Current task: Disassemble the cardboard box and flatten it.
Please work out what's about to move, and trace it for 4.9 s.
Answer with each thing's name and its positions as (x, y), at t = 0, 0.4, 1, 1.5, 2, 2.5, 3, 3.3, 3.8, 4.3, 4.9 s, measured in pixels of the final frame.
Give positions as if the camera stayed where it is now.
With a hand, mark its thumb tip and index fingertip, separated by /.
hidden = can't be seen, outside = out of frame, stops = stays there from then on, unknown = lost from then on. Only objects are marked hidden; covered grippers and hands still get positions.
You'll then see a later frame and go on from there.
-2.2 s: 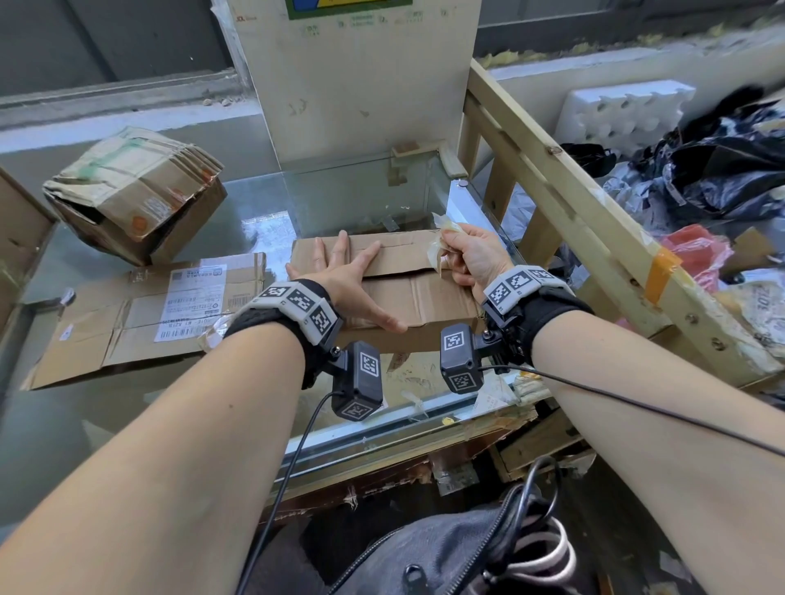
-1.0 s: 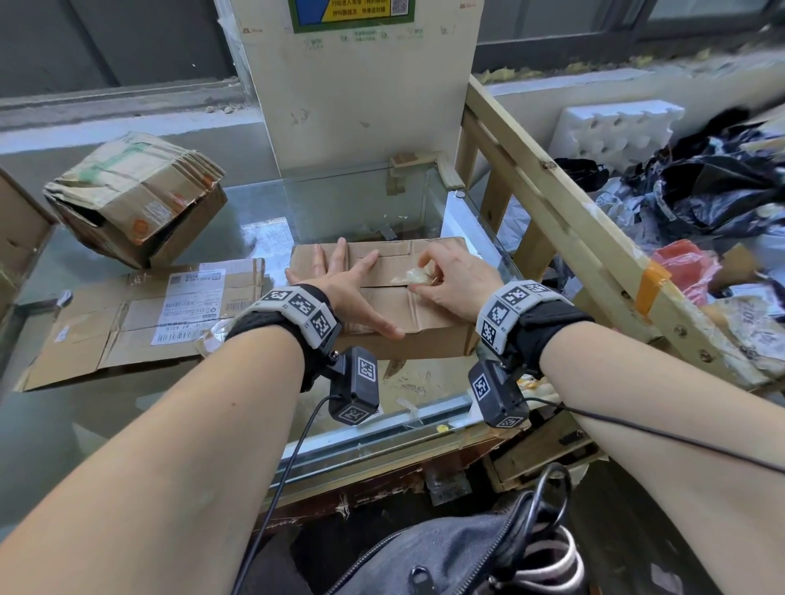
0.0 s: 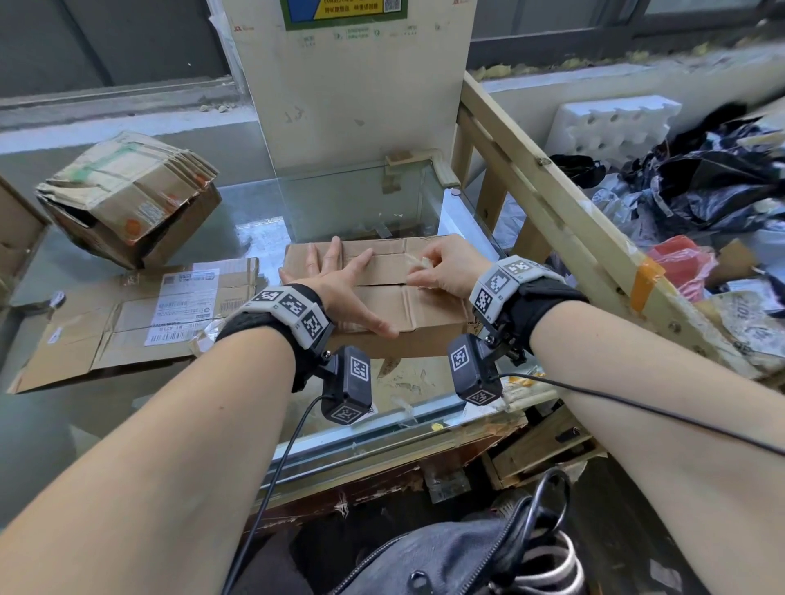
crumpled strip of packing tape: (418, 263) (420, 286) (417, 293) (431, 275) (446, 262) (456, 256) (472, 253) (484, 253) (461, 259) (439, 275) (440, 266)
right hand: (400, 279)/(418, 285) (408, 277)/(409, 265) (399, 280)/(429, 278) (436, 265)/(446, 267) (446, 253)/(459, 259) (457, 257)/(469, 260) (475, 250)/(483, 257) (484, 258)/(494, 262) (472, 246)/(486, 257) (440, 251)/(460, 263) (435, 267)/(450, 276)

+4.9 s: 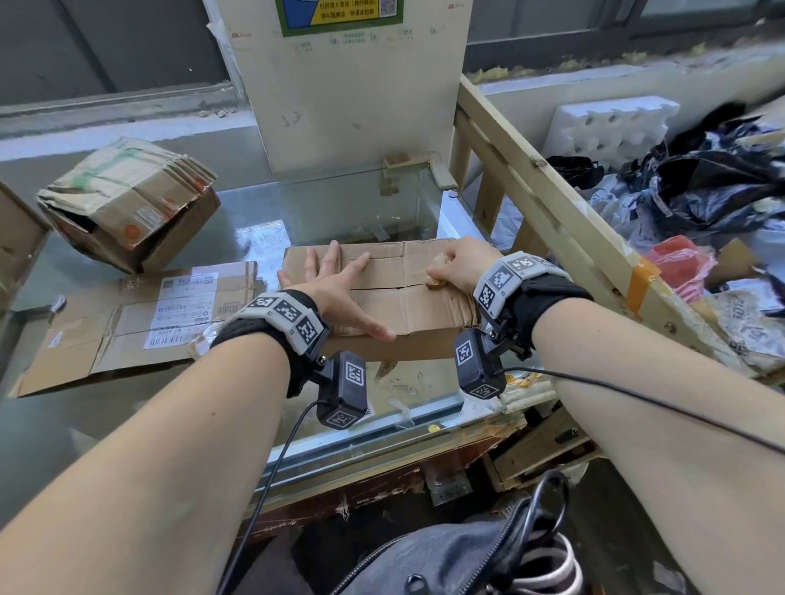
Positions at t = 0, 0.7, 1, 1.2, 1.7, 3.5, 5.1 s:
crumpled strip of packing tape: (437, 267) (434, 269) (443, 260) (454, 255) (468, 256) (503, 273) hidden
right hand: (431, 269)/(446, 278) (438, 259)/(447, 259) (455, 247)/(451, 270) (466, 245)/(456, 274) (482, 247)/(463, 268) (505, 274)/(491, 277) unknown

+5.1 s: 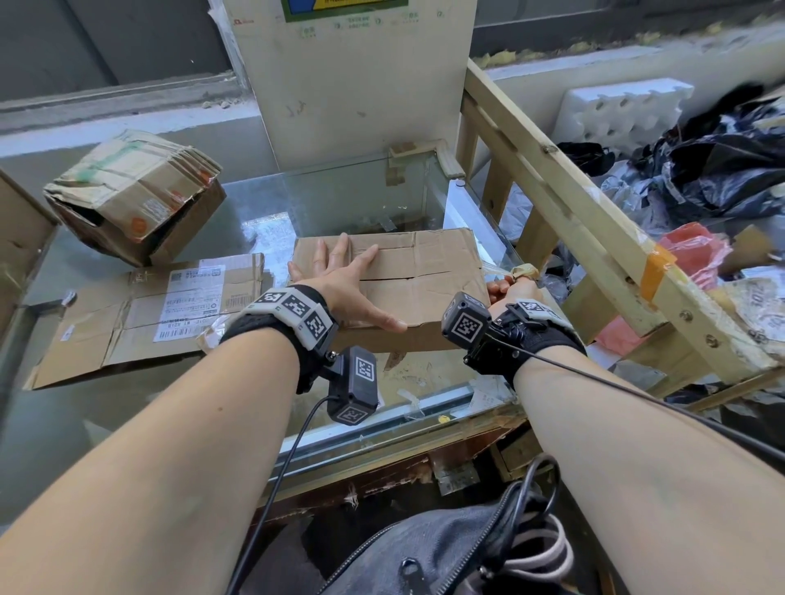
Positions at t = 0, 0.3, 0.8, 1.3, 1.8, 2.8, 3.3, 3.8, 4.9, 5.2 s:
small brown cardboard box: (390, 290) (390, 289) (390, 285) (378, 275) (382, 284) (346, 253) (336, 240) (336, 237) (352, 262) (344, 265)
crumpled strip of packing tape: hidden (522, 264) hidden hidden hidden hidden hidden (231, 58) (302, 54) (281, 51)
left hand: (402, 329)/(376, 246) (403, 328)/(373, 246) (327, 269)/(294, 266) (300, 264)/(292, 243) (321, 238)/(302, 242) (238, 219)/(248, 237) (237, 241)/(252, 259) (248, 259)/(261, 270) (260, 245)/(267, 254) (251, 258)/(257, 264)

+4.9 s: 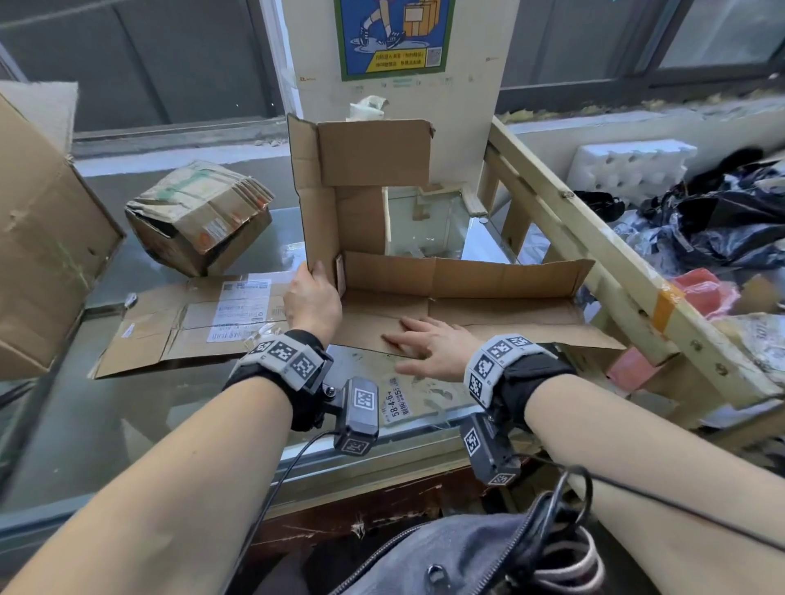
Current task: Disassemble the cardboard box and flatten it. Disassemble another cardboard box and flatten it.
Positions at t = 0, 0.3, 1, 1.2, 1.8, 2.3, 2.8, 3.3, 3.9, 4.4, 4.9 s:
small brown cardboard box: (390, 282) (382, 284) (370, 268) (365, 264) (374, 290) (403, 310) (416, 310) (429, 313) (429, 316) (425, 318) (427, 310)
crumpled strip of packing tape: (367, 109) (349, 106) hidden hidden hidden hidden hidden hidden hidden hidden hidden
left hand: (313, 261)/(314, 271) (303, 273)/(305, 279) (301, 214)/(280, 174) (298, 218)/(271, 152) (357, 137)/(312, 154) (395, 200)/(300, 163) (387, 205)/(308, 165) (399, 212)/(320, 162) (388, 219)/(303, 150) (387, 216)/(293, 147) (392, 217)/(295, 146)
right hand: (396, 366)/(382, 333) (396, 372)/(382, 344) (390, 223)/(426, 211) (386, 196)/(413, 197) (390, 253)/(371, 202) (362, 183)/(366, 170) (348, 176)/(330, 185) (361, 189)/(337, 190) (347, 189)/(349, 192) (335, 182)/(326, 185) (341, 199)/(340, 193)

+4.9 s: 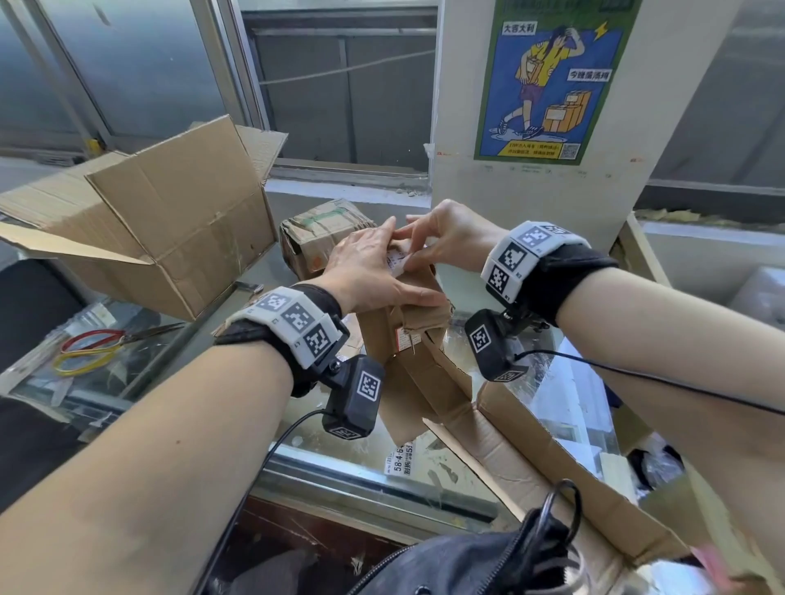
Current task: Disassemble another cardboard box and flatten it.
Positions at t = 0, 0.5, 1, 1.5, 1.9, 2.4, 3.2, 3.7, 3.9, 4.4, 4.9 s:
crumpled strip of packing tape: hidden hidden hidden (416, 224) (410, 225) (403, 226) (459, 200) (475, 218) (475, 227) (491, 230) (464, 255)
left hand: (439, 295)/(388, 217) (441, 296)/(390, 214) (444, 287)/(384, 198) (449, 286)/(389, 194) (445, 290)/(387, 200) (444, 291)/(385, 195) (452, 313)/(436, 219) (431, 334)/(437, 278) (447, 296)/(422, 284) (414, 285)/(467, 239) (450, 265)/(431, 229)
right hand: (404, 267)/(407, 262) (392, 239)/(412, 242) (404, 221)/(416, 227) (430, 216)/(437, 215) (410, 252)/(391, 210) (405, 216)/(402, 232) (474, 226)/(448, 220) (490, 243)/(462, 238) (483, 255)/(469, 258) (486, 259)/(468, 264) (472, 274)/(462, 268)

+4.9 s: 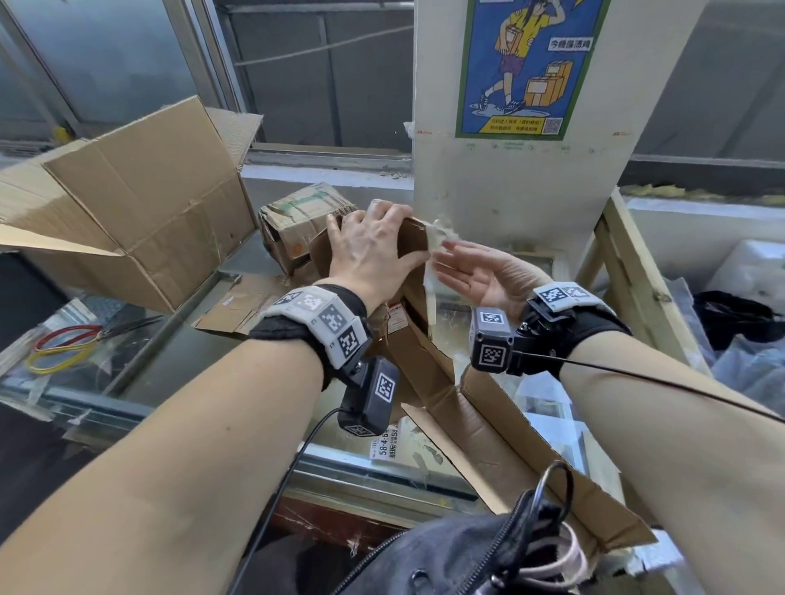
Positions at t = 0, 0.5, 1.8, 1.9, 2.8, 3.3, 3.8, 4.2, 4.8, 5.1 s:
small brown cardboard box: (429, 374) (421, 365) (417, 302) (420, 299) (433, 287) (423, 295) (451, 287) (446, 316) (450, 325) (447, 318)
crumpled strip of packing tape: (443, 236) (399, 221) (306, 257) (301, 262) hidden hidden hidden hidden hidden hidden
left hand: (428, 246)/(409, 210) (390, 224)/(358, 207) (315, 309)/(294, 278) (332, 317)/(298, 279) (377, 311)/(330, 233) (424, 316)/(433, 238) (440, 286)/(445, 244) (441, 301)/(428, 260) (467, 308)/(431, 265) (464, 318)/(436, 265)
right hand: (451, 254)/(442, 249) (443, 304)/(466, 316) (450, 315)/(454, 313) (451, 309)/(454, 309) (471, 312)/(468, 302) (462, 305)/(455, 295) (470, 301)/(477, 284) (434, 309)/(454, 273) (457, 288)/(465, 290) (464, 283)/(471, 282)

